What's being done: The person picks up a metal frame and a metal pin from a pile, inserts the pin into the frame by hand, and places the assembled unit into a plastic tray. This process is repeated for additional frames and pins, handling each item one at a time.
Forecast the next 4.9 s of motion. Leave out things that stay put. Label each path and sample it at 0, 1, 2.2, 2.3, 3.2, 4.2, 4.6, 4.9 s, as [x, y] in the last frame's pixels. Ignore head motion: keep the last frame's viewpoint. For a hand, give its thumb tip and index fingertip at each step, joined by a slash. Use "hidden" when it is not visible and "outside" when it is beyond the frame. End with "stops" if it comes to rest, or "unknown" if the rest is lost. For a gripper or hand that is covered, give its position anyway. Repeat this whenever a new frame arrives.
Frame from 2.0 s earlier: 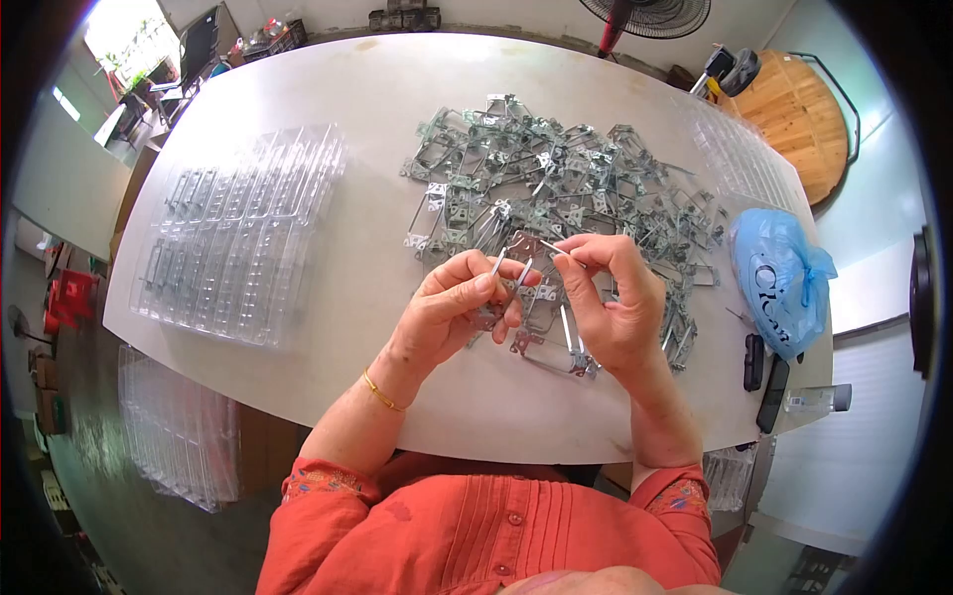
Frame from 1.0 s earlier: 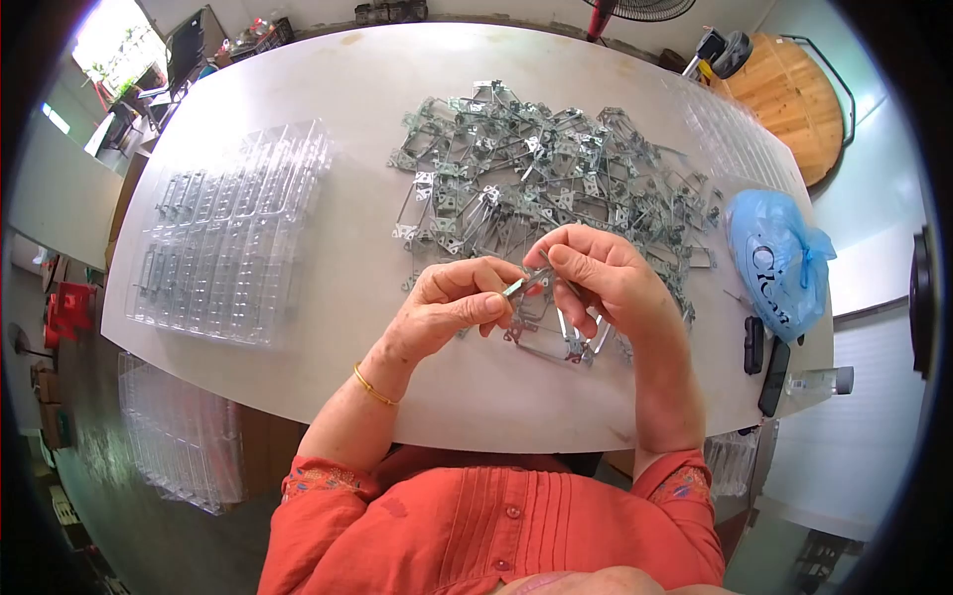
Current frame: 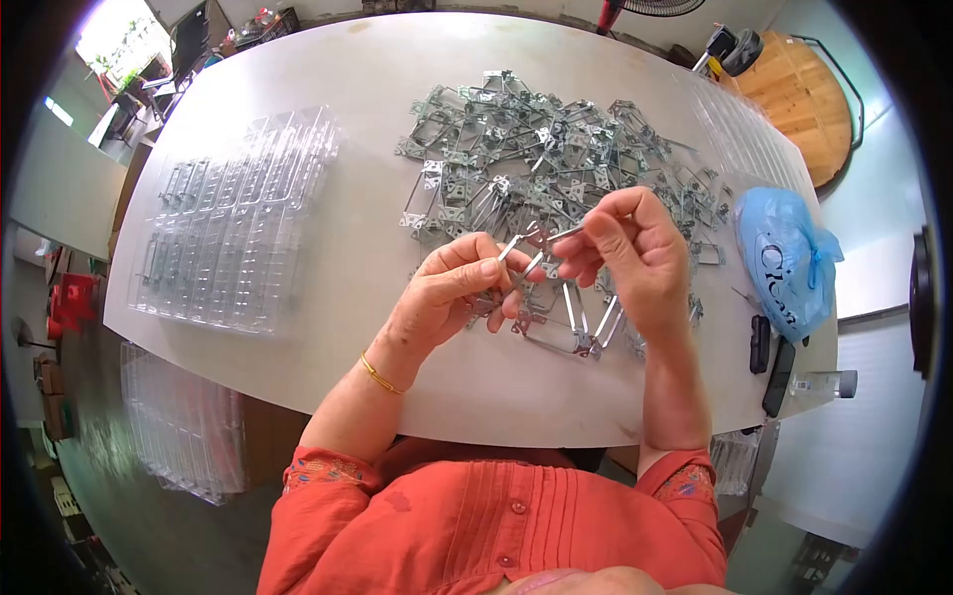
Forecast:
rectangular metal frame: [514, 268] [511, 265] [529, 280] [529, 283] [368, 301] [202, 174] [208, 173] [210, 176]
thin metal pin: [566, 234] [569, 243] [580, 208] [577, 217] hidden [355, 446] stops
left hand: [492, 259]/[491, 279] [508, 267]/[514, 260] [520, 283]/[529, 268] [523, 289]/[532, 273] [319, 324]/[330, 315] [190, 193]/[196, 191] [200, 194]/[203, 190] [198, 190]/[200, 178]
right hand: [602, 213]/[598, 217] [578, 258]/[580, 247] [595, 210]/[586, 212] [594, 208]/[587, 211] [484, 284]/[478, 269] [375, 439]/[373, 435] stops

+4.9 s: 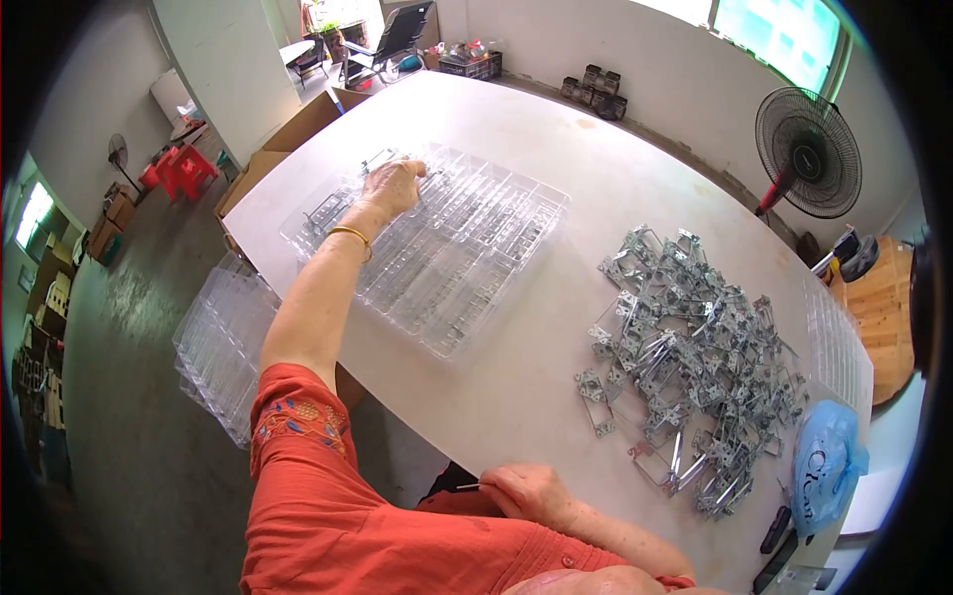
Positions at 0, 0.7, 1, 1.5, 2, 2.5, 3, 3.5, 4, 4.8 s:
left hand: [418, 187]/[423, 178] [382, 148]/[374, 151] [422, 162]/[395, 198] outside [612, 571]/[607, 580] [638, 391]/[580, 465] [670, 441]/[588, 443] [668, 536]/[602, 464] [604, 488]/[559, 466] [632, 503]/[583, 497]
right hand: [489, 490]/[493, 485] [490, 490]/[492, 485] [490, 491]/[492, 487] [500, 517]/[504, 508] [490, 516]/[491, 508] [499, 515]/[498, 509] [498, 521]/[498, 510] [495, 519]/[492, 508] stops

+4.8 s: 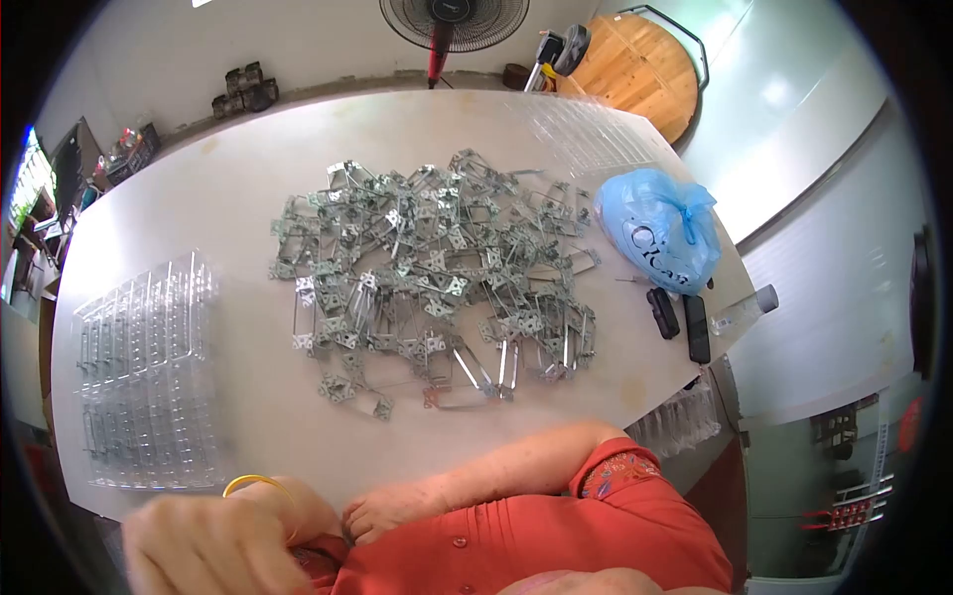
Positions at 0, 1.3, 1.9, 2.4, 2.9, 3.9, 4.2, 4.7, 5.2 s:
right hand: [384, 556]/[372, 548] [363, 511]/[364, 502] [353, 505]/[346, 499] [348, 501]/[342, 500] [351, 504]/[345, 502] [354, 508]/[353, 507] stops

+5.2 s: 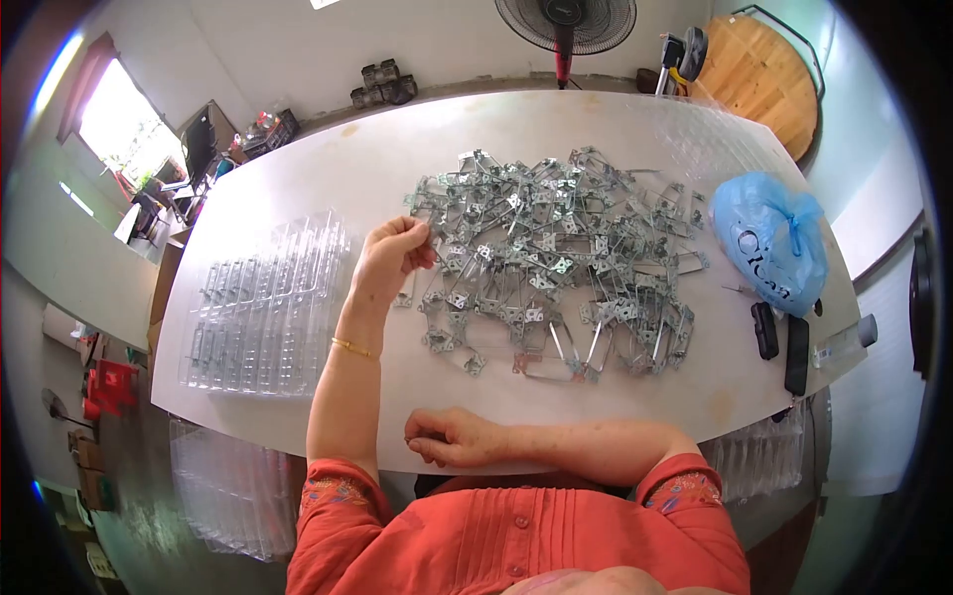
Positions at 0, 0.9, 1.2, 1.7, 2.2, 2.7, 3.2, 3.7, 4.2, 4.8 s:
thin metal pin: hidden [490, 309] [508, 311] [512, 315] [498, 329] [525, 313] hidden hidden hidden hidden
rectangular metal frame: [438, 257] [456, 301] [470, 304] [469, 309] [457, 322] [444, 326] [444, 326] [448, 327] [435, 322] [434, 324]
left hand: [425, 223]/[428, 231] [416, 289]/[421, 292] [424, 294]/[429, 296] [433, 312]/[439, 291] [436, 332]/[471, 293] [419, 315]/[450, 300] [424, 314]/[454, 301] [419, 313]/[449, 298] [412, 294]/[458, 299] [409, 291]/[460, 308]
right hand: [416, 446]/[417, 444] [497, 320]/[502, 311] [518, 318]/[522, 310] [522, 318]/[527, 314] [511, 329]/[515, 324] [526, 315]/[513, 308] [530, 464]/[519, 475] [371, 573]/[319, 569] [456, 506]/[502, 536] [521, 344]/[520, 306]

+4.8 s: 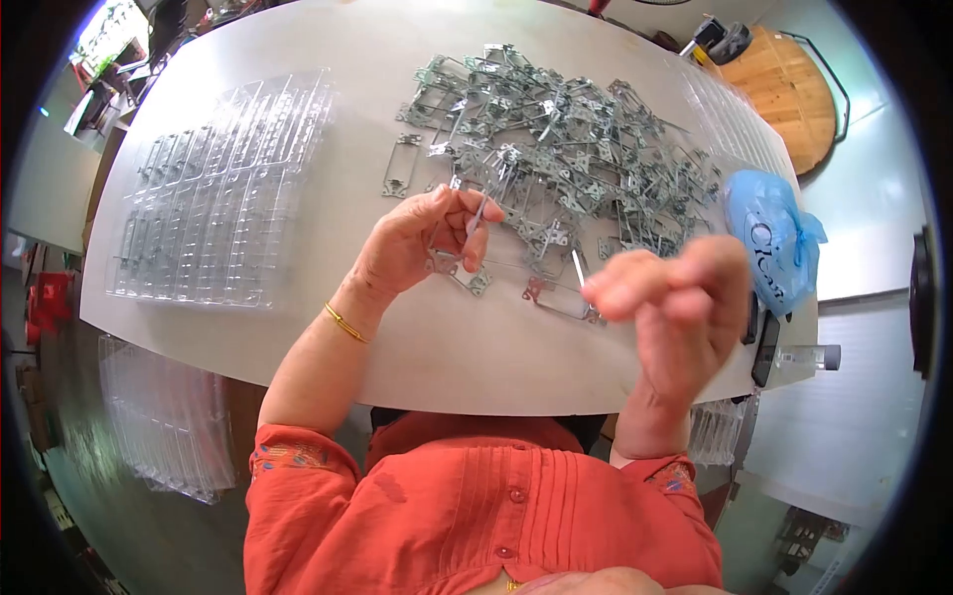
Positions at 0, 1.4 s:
rectangular metal frame: [462, 228] [486, 268]
left hand: [438, 178]/[498, 213] [491, 256]/[517, 260]
right hand: [700, 302]/[682, 247] [540, 247]/[567, 241]

